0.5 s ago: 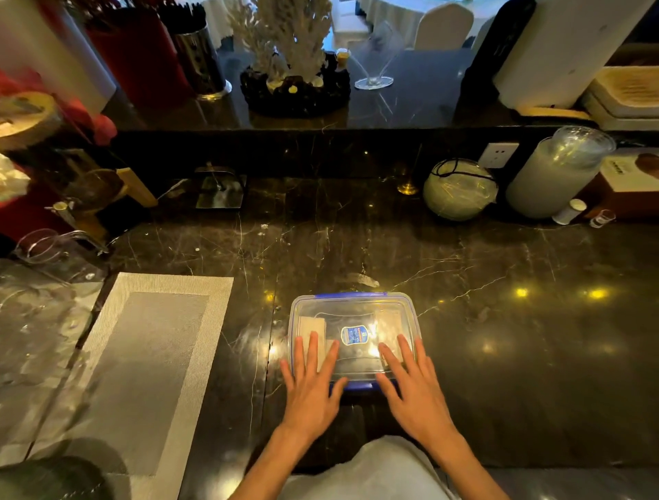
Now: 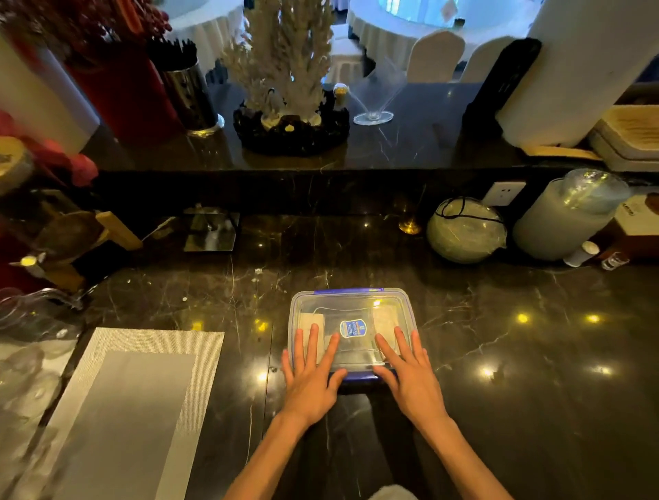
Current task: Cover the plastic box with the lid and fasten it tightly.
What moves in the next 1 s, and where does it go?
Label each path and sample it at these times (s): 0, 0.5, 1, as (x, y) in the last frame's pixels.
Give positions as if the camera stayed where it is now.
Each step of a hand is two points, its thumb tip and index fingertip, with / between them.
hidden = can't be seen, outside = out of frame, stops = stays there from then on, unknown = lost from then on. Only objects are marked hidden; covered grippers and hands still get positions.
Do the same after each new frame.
clear plastic box with blue-clip lid: (352, 333) (340, 248) (338, 221)
left hand: (343, 370)/(334, 332) (333, 273)/(326, 246) (328, 245)/(322, 218)
right hand: (377, 367)/(384, 333) (360, 269)/(365, 246) (355, 239)/(360, 219)

